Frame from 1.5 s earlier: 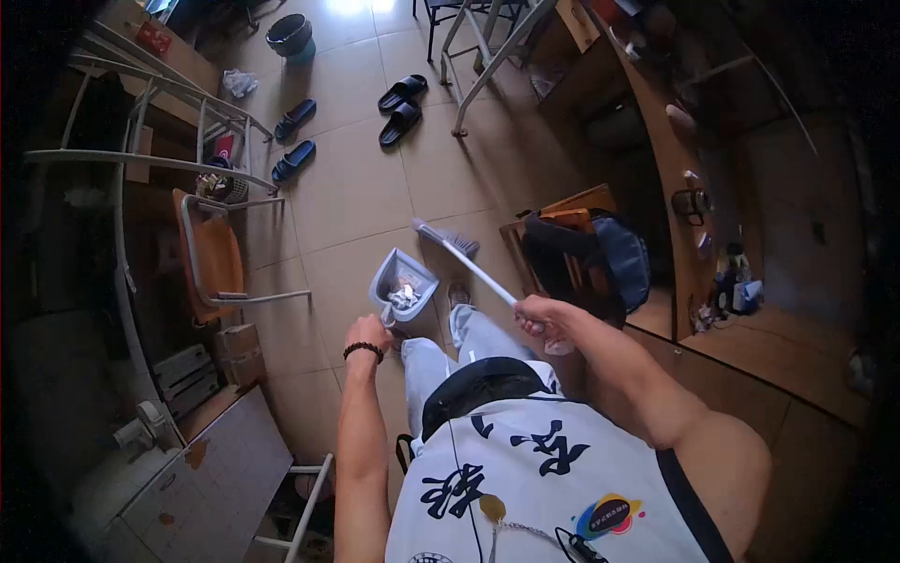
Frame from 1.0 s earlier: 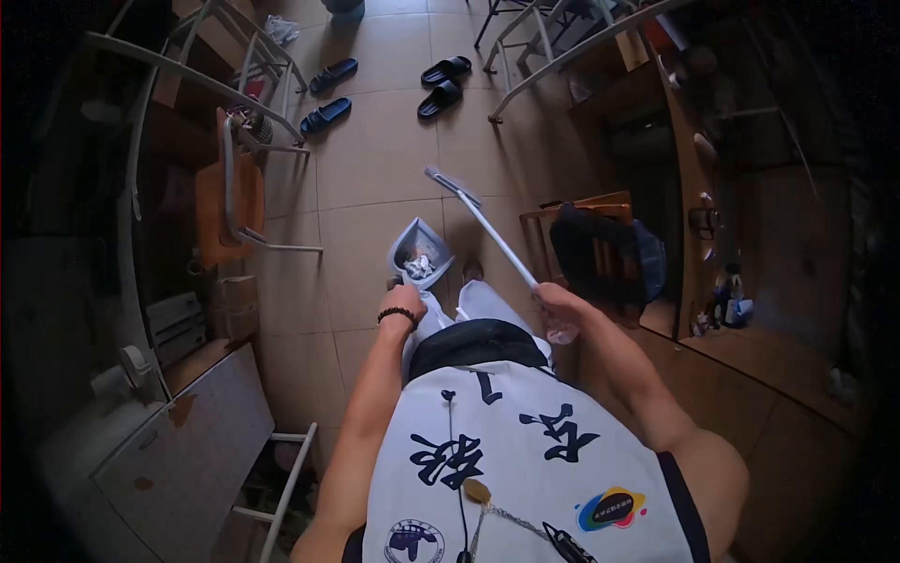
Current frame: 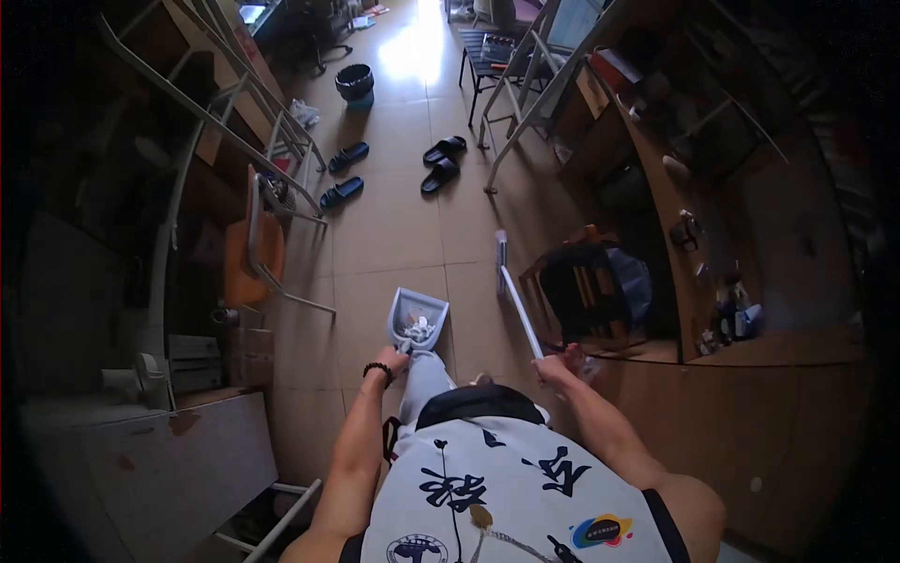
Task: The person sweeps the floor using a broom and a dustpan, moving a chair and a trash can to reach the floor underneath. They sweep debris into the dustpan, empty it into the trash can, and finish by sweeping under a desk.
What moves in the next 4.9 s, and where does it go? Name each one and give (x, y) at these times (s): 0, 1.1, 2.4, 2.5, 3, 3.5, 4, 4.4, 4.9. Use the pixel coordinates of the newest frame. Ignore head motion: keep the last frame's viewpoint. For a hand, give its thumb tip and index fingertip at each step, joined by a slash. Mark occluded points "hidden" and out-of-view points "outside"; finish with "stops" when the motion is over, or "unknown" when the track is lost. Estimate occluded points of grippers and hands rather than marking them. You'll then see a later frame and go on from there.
pale blue broom: (517, 303) (506, 416) (529, 352) (525, 346) (498, 385) (475, 385) (420, 322) (376, 375) (401, 459)
pale blue long-handled dustpan: (418, 324) (417, 397) (462, 360) (465, 359) (454, 359) (438, 365) (372, 395) (357, 456) (370, 464)
left hand: (406, 358)/(403, 363) (389, 434)/(388, 437) (421, 409)/(418, 412) (425, 404)/(420, 407) (445, 409)/(437, 409) (432, 415)/(426, 414) (367, 498)/(359, 490) (371, 541)/(365, 535) (397, 541)/(392, 538)
right hand: (533, 361)/(534, 369) (524, 448)/(524, 446) (533, 382)/(531, 391) (523, 377)/(522, 383) (527, 424)/(530, 437) (494, 409)/(499, 420) (448, 346)/(454, 355) (403, 400)/(409, 404) (446, 454)/(458, 456)

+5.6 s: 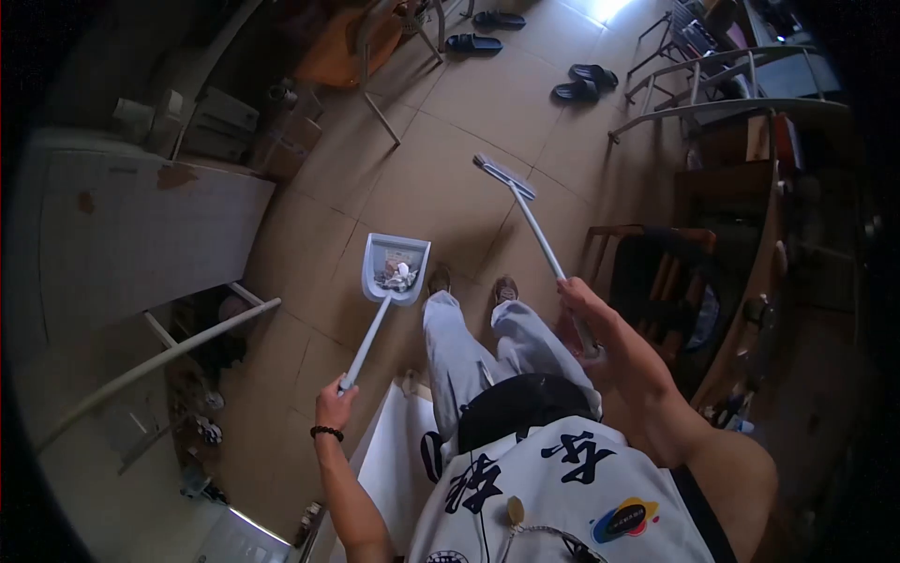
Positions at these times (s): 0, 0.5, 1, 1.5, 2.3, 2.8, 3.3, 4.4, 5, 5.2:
pale blue broom: (536, 231) (551, 242) (547, 307) (603, 276) (513, 278) (412, 163) (448, 244) (392, 287) (387, 336) (332, 351)
pale blue long-handled dustpan: (394, 273) (501, 294) (504, 300) (506, 283) (441, 287) (410, 255) (392, 273) (399, 387) (397, 418) (404, 427)
left hand: (355, 387)/(345, 375) (468, 375)/(458, 367) (476, 381)/(466, 377) (463, 343)/(455, 336) (427, 354)/(420, 348) (436, 353)/(435, 364) (442, 344)/(443, 354) (460, 425)/(459, 424) (453, 430)/(459, 428) (453, 436)/(461, 434)
right hand: (559, 275)/(561, 294) (557, 285)/(559, 294) (588, 348)/(588, 362) (600, 308)/(595, 321) (569, 325)/(564, 343) (473, 175)/(477, 179) (523, 239)/(533, 235) (463, 285)/(454, 280) (445, 315)/(443, 309) (386, 330)/(374, 329)

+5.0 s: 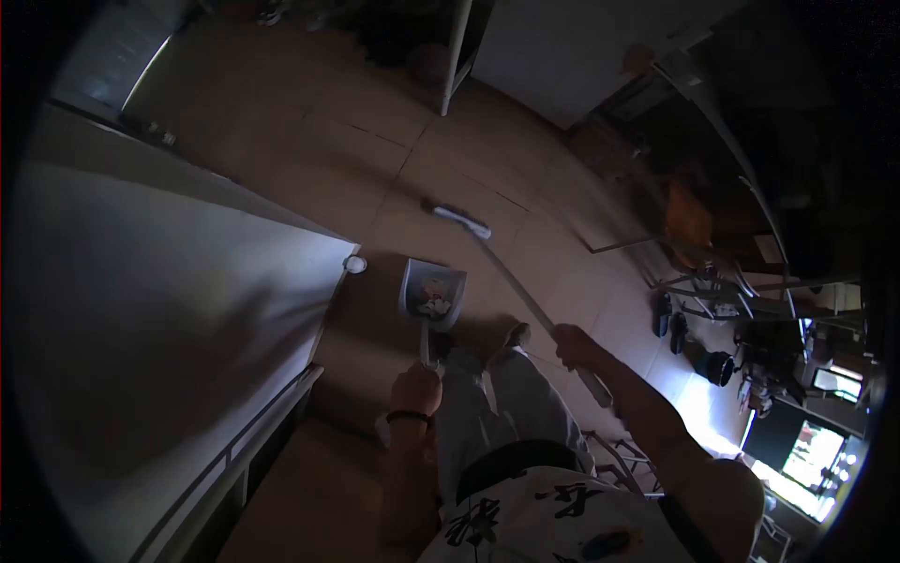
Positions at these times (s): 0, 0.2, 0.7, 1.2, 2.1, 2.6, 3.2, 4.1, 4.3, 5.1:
pale blue broom: (513, 281) (470, 210) (460, 301) (518, 223) (517, 190) (504, 162) (539, 106) (602, 174) (622, 174) (656, 208)
pale blue long-handled dustpan: (432, 297) (412, 304) (396, 308) (443, 249) (476, 143) (469, 143) (483, 143) (539, 138) (552, 136) (597, 149)
left hand: (434, 371)/(426, 374) (417, 369)/(411, 376) (408, 377)/(403, 384) (422, 352)/(416, 349) (448, 194)/(434, 203) (443, 194)/(430, 203) (448, 198)/(439, 209) (483, 140)/(473, 149) (492, 124)/(483, 131) (549, 99)/(534, 97)
right hand: (551, 344)/(552, 341) (500, 275)/(498, 261) (510, 351)/(511, 340) (566, 289)/(564, 288) (572, 248)/(566, 236) (528, 213)/(531, 203) (546, 152)/(553, 143) (613, 219)/(613, 219) (637, 220)/(632, 223) (644, 241)/(640, 247)

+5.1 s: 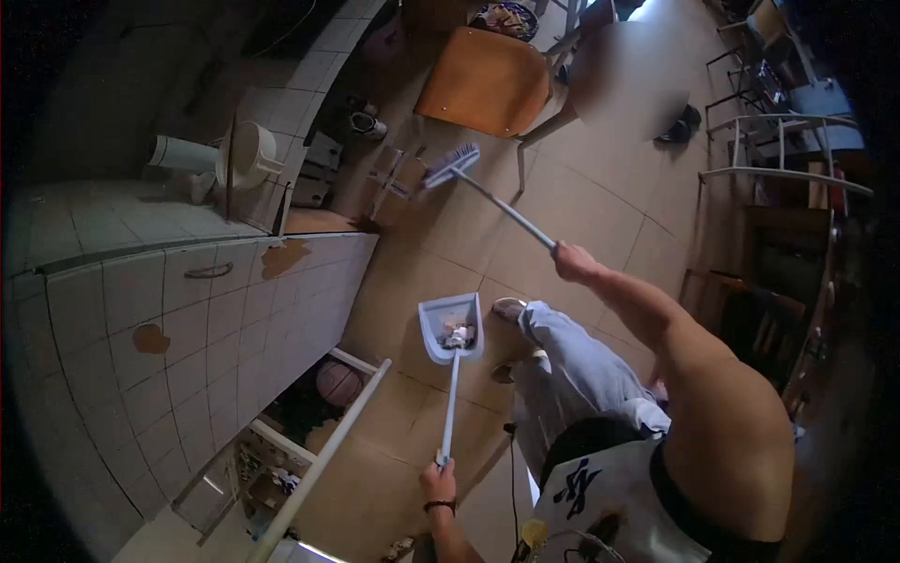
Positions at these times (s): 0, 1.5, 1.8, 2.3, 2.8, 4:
pale blue broom: (503, 208) (516, 369) (625, 344) (696, 180) (674, 233) (603, 56)
pale blue long-handled dustpan: (453, 332) (473, 363) (498, 370) (632, 240) (677, 180) (634, 113)
left hand: (450, 459)/(445, 457) (434, 428)/(426, 425) (450, 446)/(441, 434) (589, 324)/(577, 309) (664, 229)/(651, 231) (664, 171)/(647, 164)
right hand: (557, 255)/(562, 256) (569, 411)/(569, 421) (639, 389)/(636, 405) (695, 222)/(692, 230) (692, 284)/(688, 290) (623, 77)/(617, 80)

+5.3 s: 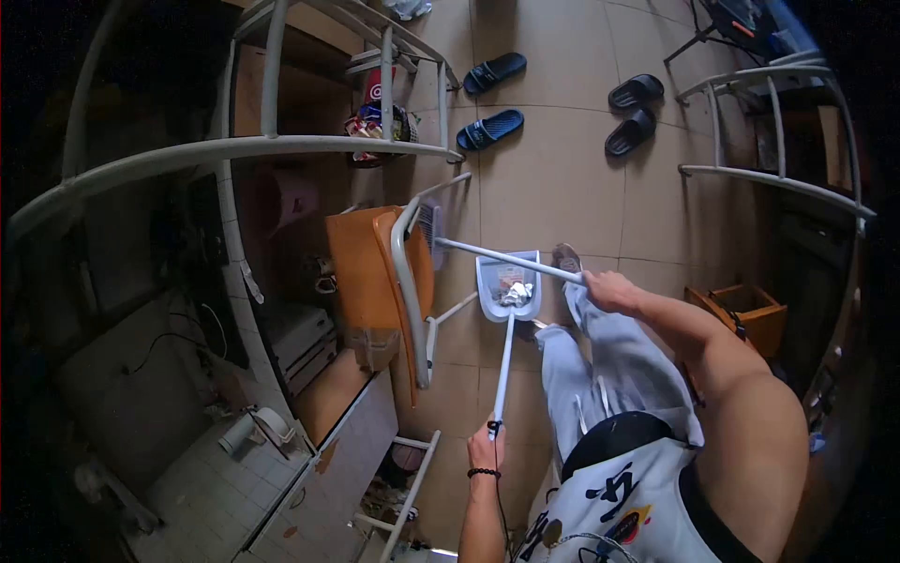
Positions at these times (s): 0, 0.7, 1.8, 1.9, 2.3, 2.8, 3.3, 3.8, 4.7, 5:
pale blue broom: (509, 259) (577, 254) (562, 293) (556, 308) (543, 379) (519, 404) (532, 368) (572, 244) (635, 239) (624, 244)
pale blue long-handled dustpan: (509, 290) (505, 293) (487, 390) (483, 391) (472, 398) (459, 416) (483, 392) (511, 364) (516, 302) (514, 315)
left hand: (501, 428)/(491, 414) (499, 430)/(488, 417) (485, 440)/(484, 434) (485, 439)/(485, 434) (486, 439)/(483, 432) (482, 442)/(479, 433) (494, 433)/(493, 426) (528, 421)/(523, 417) (523, 383)/(515, 387) (519, 393)/(509, 393)
right hand: (591, 289)/(591, 281) (656, 288)/(667, 291) (589, 355)/(595, 350) (578, 366)/(583, 362) (601, 430)/(598, 433) (572, 430)/(575, 434) (610, 412)/(611, 400) (688, 288)/(677, 272) (737, 279)/(737, 271) (724, 293)/(715, 283)

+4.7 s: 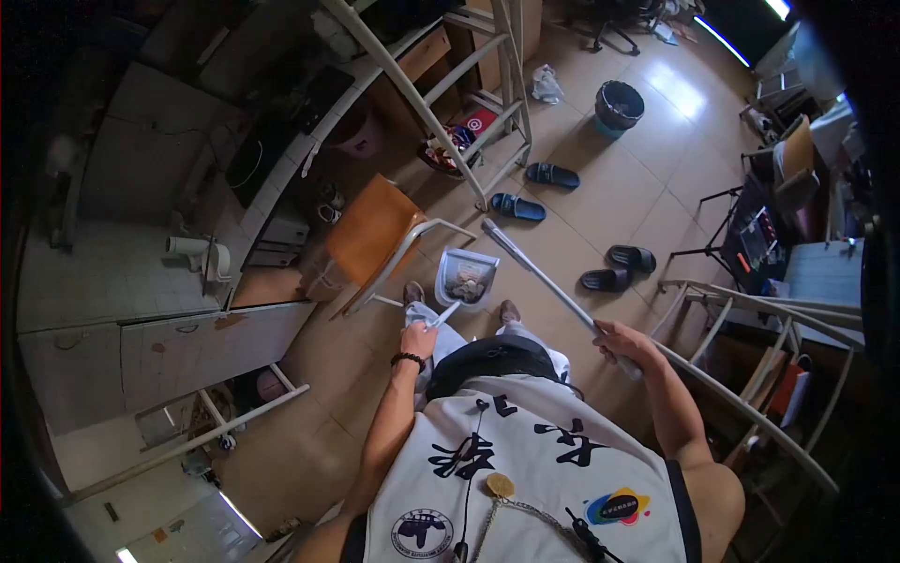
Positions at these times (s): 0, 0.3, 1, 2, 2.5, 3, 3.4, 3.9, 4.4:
pale blue broom: (548, 284) (542, 285) (412, 215) (442, 175) (444, 177) (434, 173) (431, 176) (449, 172) (465, 175)
pale blue long-handled dustpan: (465, 281) (458, 289) (398, 307) (410, 284) (426, 275) (427, 266) (429, 269) (425, 261) (426, 260)
dark trash can full of wrappers: (449, 151) (449, 151) (449, 151) (449, 151) (429, 149) (419, 144) (409, 142) stops
left hand: (436, 328)/(428, 331) (428, 335)/(420, 335) (367, 364)/(366, 364) (383, 337)/(375, 348) (395, 326)/(391, 334) (394, 324)/(391, 332) (396, 330)/(391, 337) (406, 341)/(403, 351) (407, 352)/(404, 355)
right hand: (596, 344)/(598, 340) (584, 349)/(582, 342) (433, 250)/(436, 254) (434, 190)/(436, 191) (440, 192)/(446, 196) (437, 185)/(443, 188) (439, 191)/(439, 194) (446, 193)/(455, 195) (457, 222)/(456, 225)

